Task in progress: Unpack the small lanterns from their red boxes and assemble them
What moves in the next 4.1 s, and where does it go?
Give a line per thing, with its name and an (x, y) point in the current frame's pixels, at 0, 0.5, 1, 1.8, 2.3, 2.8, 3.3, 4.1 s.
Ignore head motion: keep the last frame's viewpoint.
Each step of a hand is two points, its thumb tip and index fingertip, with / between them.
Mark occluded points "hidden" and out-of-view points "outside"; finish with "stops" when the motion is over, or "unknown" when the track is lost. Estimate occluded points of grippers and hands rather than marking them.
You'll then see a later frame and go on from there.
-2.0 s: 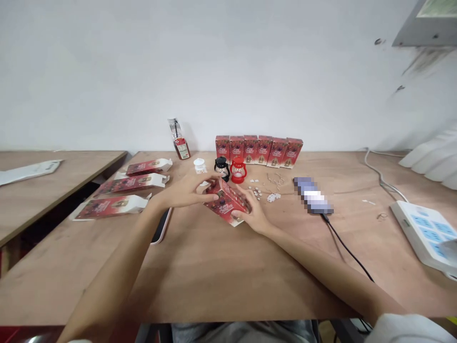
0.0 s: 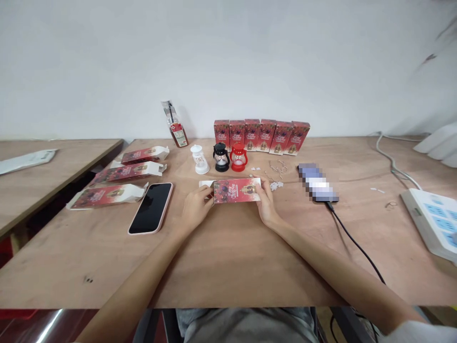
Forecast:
red lantern box: (237, 190) (225, 192) (238, 184) (261, 171) (257, 175) (260, 177) (260, 175) (252, 175)
gold mini lantern: hidden hidden (196, 151) (203, 178) stops
left hand: (211, 197)/(214, 201) (201, 187)/(204, 189) (167, 131)/(160, 134) (199, 159)/(197, 160) (242, 198)/(235, 188) (241, 203)/(237, 189) (241, 205)/(240, 200) (229, 203)/(240, 194)
right hand: (257, 186)/(254, 177) (242, 197)/(246, 182) unknown

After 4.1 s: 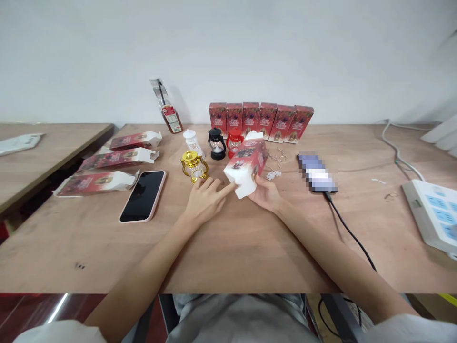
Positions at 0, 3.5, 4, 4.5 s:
red lantern box: (247, 163) (71, 198) (78, 195) (78, 195)
gold mini lantern: (194, 167) (194, 167) (201, 171) (204, 174)
left hand: (223, 192)/(235, 183) (160, 188)/(142, 167) (212, 181)/(201, 166) unknown
right hand: (253, 176)/(245, 174) (227, 203)/(220, 185) unknown

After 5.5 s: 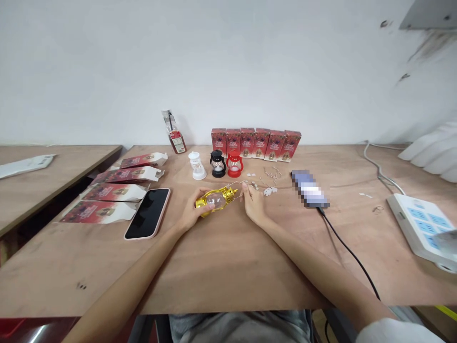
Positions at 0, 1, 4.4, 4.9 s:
gold mini lantern: (215, 200) (203, 192) (225, 194) (225, 194)
left hand: (215, 206)/(212, 195) (200, 190)/(199, 189) unknown
right hand: (243, 184)/(241, 199) (266, 157)/(262, 158) (263, 337)/(264, 339) unknown

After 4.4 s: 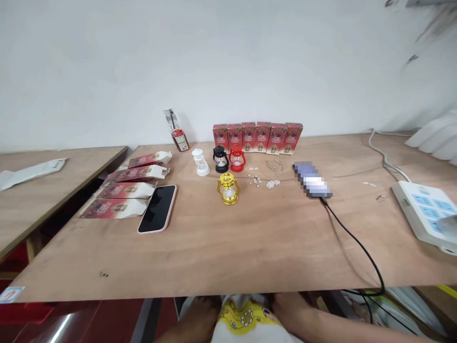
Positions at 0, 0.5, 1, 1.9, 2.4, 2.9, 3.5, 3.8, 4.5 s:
gold mini lantern: (228, 189) (228, 189) (228, 189) (224, 195) (223, 196) (219, 194) (219, 191) (223, 191) (231, 200)
white battery cover: hidden hidden hidden (220, 198) (225, 197) (223, 196) (220, 194) (220, 195) (233, 205)

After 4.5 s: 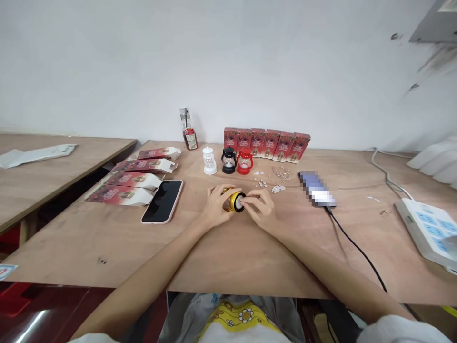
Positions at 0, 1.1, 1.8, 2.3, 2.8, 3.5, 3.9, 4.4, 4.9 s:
left hand: (235, 207)/(241, 191) (233, 206)/(238, 191) (234, 207)/(239, 192) (235, 208)/(240, 191) (237, 211)/(241, 197) (237, 213)/(241, 200) stops
right hand: (245, 201)/(240, 201) (270, 186)/(266, 188) (278, 182)/(278, 181) (260, 193)/(257, 190) (245, 209)/(242, 210) stops

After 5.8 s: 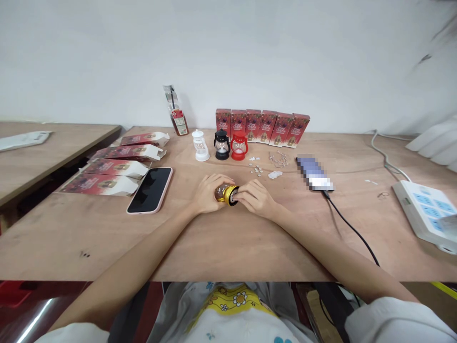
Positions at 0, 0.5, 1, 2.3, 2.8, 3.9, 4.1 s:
gold mini lantern: (226, 193) (226, 195) (226, 193) (225, 192) (226, 192) (222, 179) (224, 183)
left hand: (231, 200)/(234, 187) (230, 200)/(233, 188) (229, 198)/(233, 186) (230, 199)/(234, 184) (231, 199)/(235, 185) (227, 189)/(224, 174) (226, 190)/(227, 175)
right hand: (237, 197)/(236, 200) (236, 197)/(236, 199) (236, 197)/(235, 197) (238, 197)/(233, 197) (238, 196)/(234, 197) (235, 194)/(234, 191) (234, 196)/(233, 195)

